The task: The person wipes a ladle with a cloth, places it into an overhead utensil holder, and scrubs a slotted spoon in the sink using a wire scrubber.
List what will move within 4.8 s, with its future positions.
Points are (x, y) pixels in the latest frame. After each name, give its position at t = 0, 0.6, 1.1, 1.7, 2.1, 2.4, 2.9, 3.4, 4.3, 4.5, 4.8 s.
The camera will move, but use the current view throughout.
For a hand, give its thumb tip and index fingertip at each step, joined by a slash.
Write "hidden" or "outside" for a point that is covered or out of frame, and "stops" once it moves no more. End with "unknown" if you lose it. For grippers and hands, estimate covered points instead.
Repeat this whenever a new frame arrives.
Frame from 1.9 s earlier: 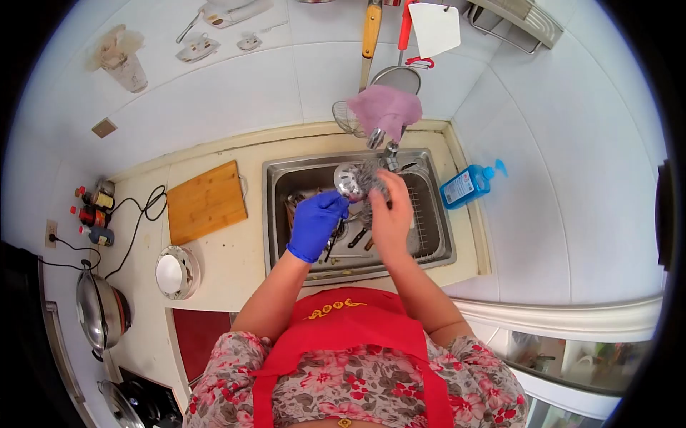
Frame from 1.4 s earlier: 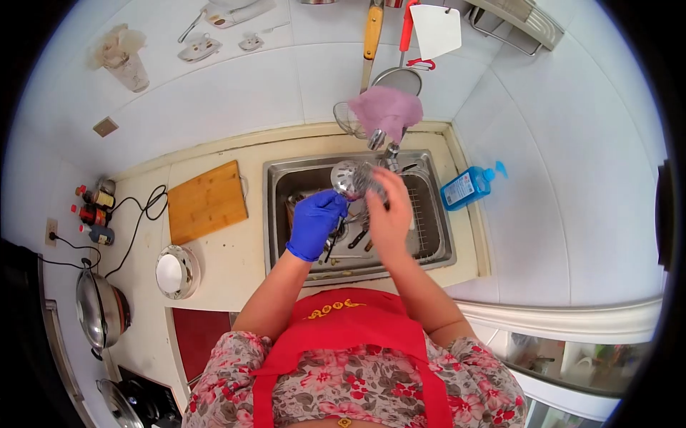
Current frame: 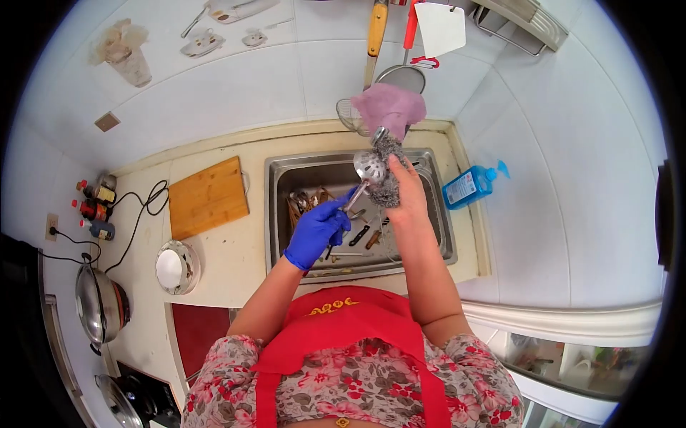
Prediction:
slotted metal spoon with red handle: (347, 207) (343, 203) (347, 200) (348, 197) (360, 197) (357, 176) (356, 176) (356, 177) (360, 181) (359, 178) (365, 184)
grey wire scrubber: (386, 178) (386, 180) (362, 191) (364, 189) (384, 181) (367, 189) (359, 200) (359, 199) (367, 202) (361, 196) (374, 204)
left hand: (343, 217)/(349, 205) (341, 209)/(351, 204) (341, 209)/(349, 201) (343, 207)/(352, 200) (354, 216)/(361, 213) (351, 222)/(350, 222) (346, 219)/(347, 221) (342, 215)/(337, 214) (351, 224)/(351, 224) (347, 220)/(340, 221) (359, 229)/(359, 232)
right hand: (389, 158)/(389, 151) (381, 180)/(390, 169) (354, 203)/(358, 186) (359, 190)/(366, 177) (369, 176)/(376, 165) (362, 182)/(369, 173) (360, 185)/(366, 177) (349, 200)/(352, 190) (356, 205)/(359, 193) (350, 202)/(352, 192) (363, 208)/(364, 197)

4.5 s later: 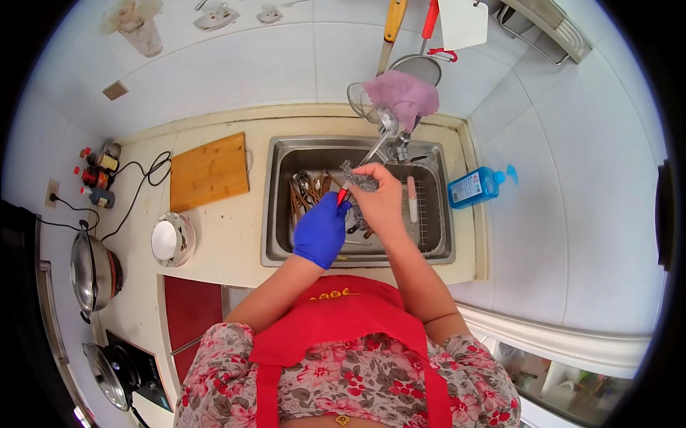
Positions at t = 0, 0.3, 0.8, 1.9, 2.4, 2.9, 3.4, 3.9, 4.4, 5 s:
slotted metal spoon with red handle: (362, 164) (368, 171) (343, 174) (311, 183) (305, 178) (295, 178) (304, 183) (309, 180) (314, 178) (312, 175)
grey wire scrubber: (362, 183) (375, 193) (366, 194) (302, 205) (305, 210) (307, 209) (307, 209) (303, 196) (304, 193) (304, 190)
left hand: (345, 206)/(338, 207) (356, 217)/(356, 220) (337, 216)/(343, 221) (292, 208)/(299, 221) (286, 207)/(293, 221) (280, 203)/(287, 217) (281, 205)/(283, 227) (288, 205)/(289, 218) (297, 209)/(296, 215) (295, 201)/(298, 213)
right hand: (350, 188)/(354, 177) (363, 196)/(366, 184) (359, 190)/(358, 178) (305, 207)/(304, 194) (306, 214)/(301, 199) (302, 209)/(303, 196) (299, 203)/(298, 192) (297, 198)/(301, 187) (298, 196)/(300, 187) (300, 189)/(305, 180)

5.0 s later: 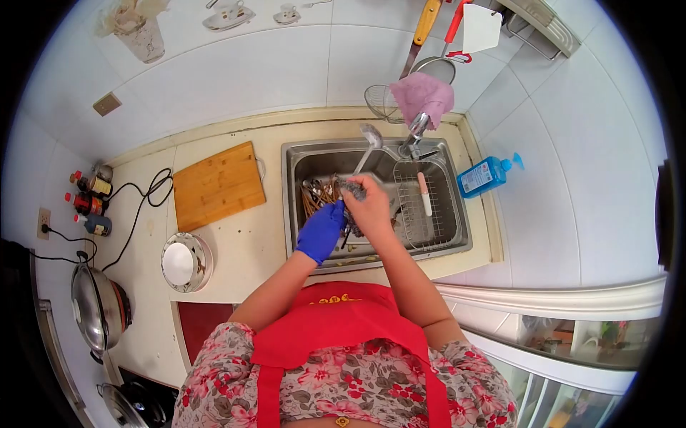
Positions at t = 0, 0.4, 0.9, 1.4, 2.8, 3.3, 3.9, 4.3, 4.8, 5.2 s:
grey wire scrubber: (352, 192) (357, 198) (371, 196) (363, 201) (370, 198) (358, 207) (377, 210) (363, 214) stops
right hand: (348, 191)/(351, 181) (351, 191)/(355, 181) (359, 197)/(363, 185) (358, 205)/(359, 193) (364, 178)/(364, 173) (351, 195)/(351, 187) (384, 192)/(387, 185) (355, 199)/(361, 191) stops

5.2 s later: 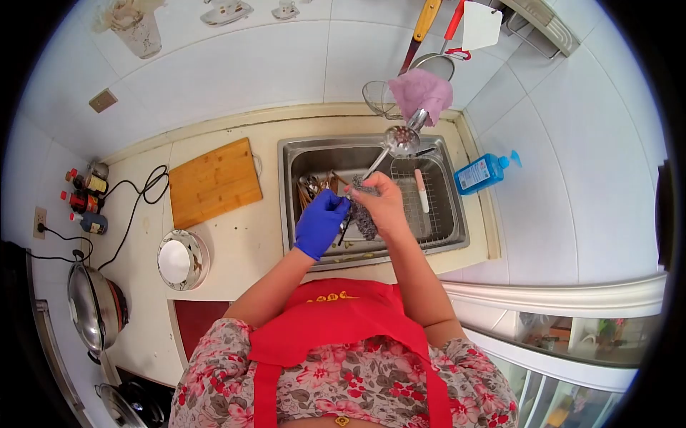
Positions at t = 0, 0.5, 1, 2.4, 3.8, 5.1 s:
slotted metal spoon with red handle: (362, 180) (366, 179) (359, 177) (367, 185) (329, 174) (344, 213)
grey wire scrubber: (364, 207) (370, 204) (373, 204) (380, 195) (344, 201) (371, 181)
left hand: (346, 201)/(340, 206) (348, 201)/(348, 212) (343, 200)/(337, 207) (351, 210)/(346, 216) (325, 155)/(332, 157) (353, 192)/(360, 196)
right hand: (354, 194)/(363, 189) (359, 193)/(369, 186) (370, 182)/(369, 179) (383, 170)/(387, 166) (339, 208)/(350, 194) (369, 179)/(376, 172)

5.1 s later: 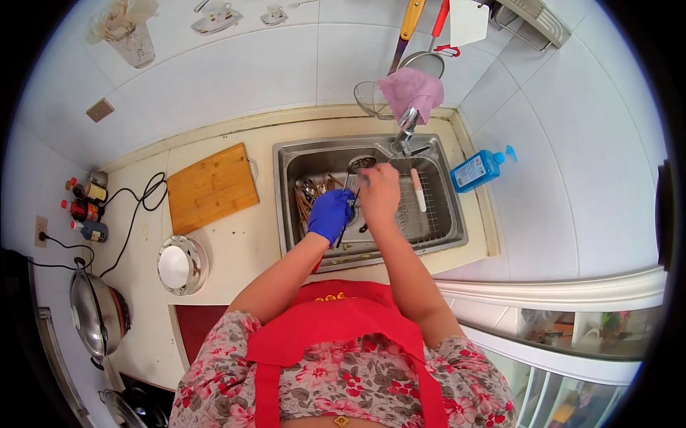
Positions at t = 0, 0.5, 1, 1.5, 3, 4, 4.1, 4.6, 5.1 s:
slotted metal spoon with red handle: (338, 214) (340, 220) (340, 221) (336, 223) (339, 224) (332, 223) (335, 223) (338, 232) (326, 231)
grey wire scrubber: (363, 181) (362, 184) (355, 187) (359, 191) (362, 186) (378, 197) (373, 198) (357, 212) (361, 200)
left hand: (345, 193)/(353, 197) (349, 203)/(358, 203) (353, 204)/(358, 209) (347, 205)/(352, 210) (348, 204)/(356, 204) (339, 203)/(345, 204) (342, 203)/(346, 205) (349, 197)/(349, 208) (337, 202)/(344, 212)
right hand: (361, 179)/(367, 172) (360, 182)/(368, 176) (358, 186)/(357, 181) (361, 191)/(361, 188) (363, 186)/(368, 178) (375, 184)/(380, 178) (374, 179)/(379, 173) (350, 189)/(353, 186) (368, 194)/(369, 187)

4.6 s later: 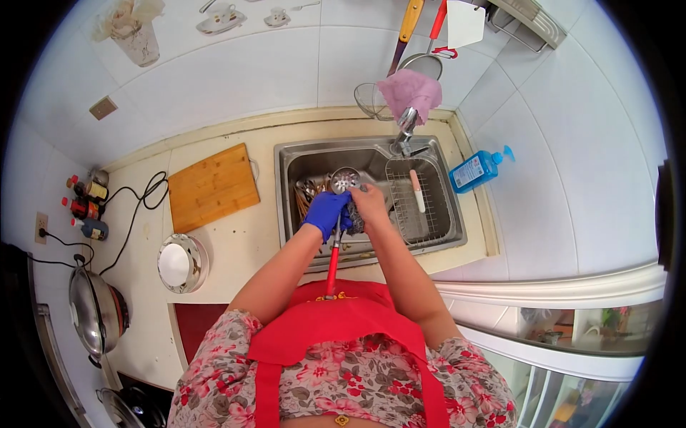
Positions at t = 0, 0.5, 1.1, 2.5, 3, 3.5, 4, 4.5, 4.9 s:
slotted metal spoon with red handle: (339, 229) (326, 229) (325, 235) (327, 227) (324, 241) (340, 230) (336, 222) (335, 224) (341, 218)
grey wire scrubber: (357, 210) (361, 198) (341, 197) (356, 197) (352, 192) (365, 196) (356, 187) (354, 188) (367, 207)
left hand: (349, 195)/(350, 205) (337, 200)/(344, 210) (339, 213)/(341, 216) (344, 194)/(347, 207) (344, 223)/(342, 228) (347, 200)/(350, 214) (351, 208)/(353, 212) (350, 217)/(348, 218) (352, 215)/(349, 219)
right hand: (350, 187)/(353, 185) (368, 192)/(369, 186) (345, 200)/(344, 194) (357, 185)/(358, 181) (349, 198)/(357, 182) (361, 180)/(366, 175) (363, 182)/(369, 168) (352, 191)/(358, 182) (366, 178)/(369, 178)

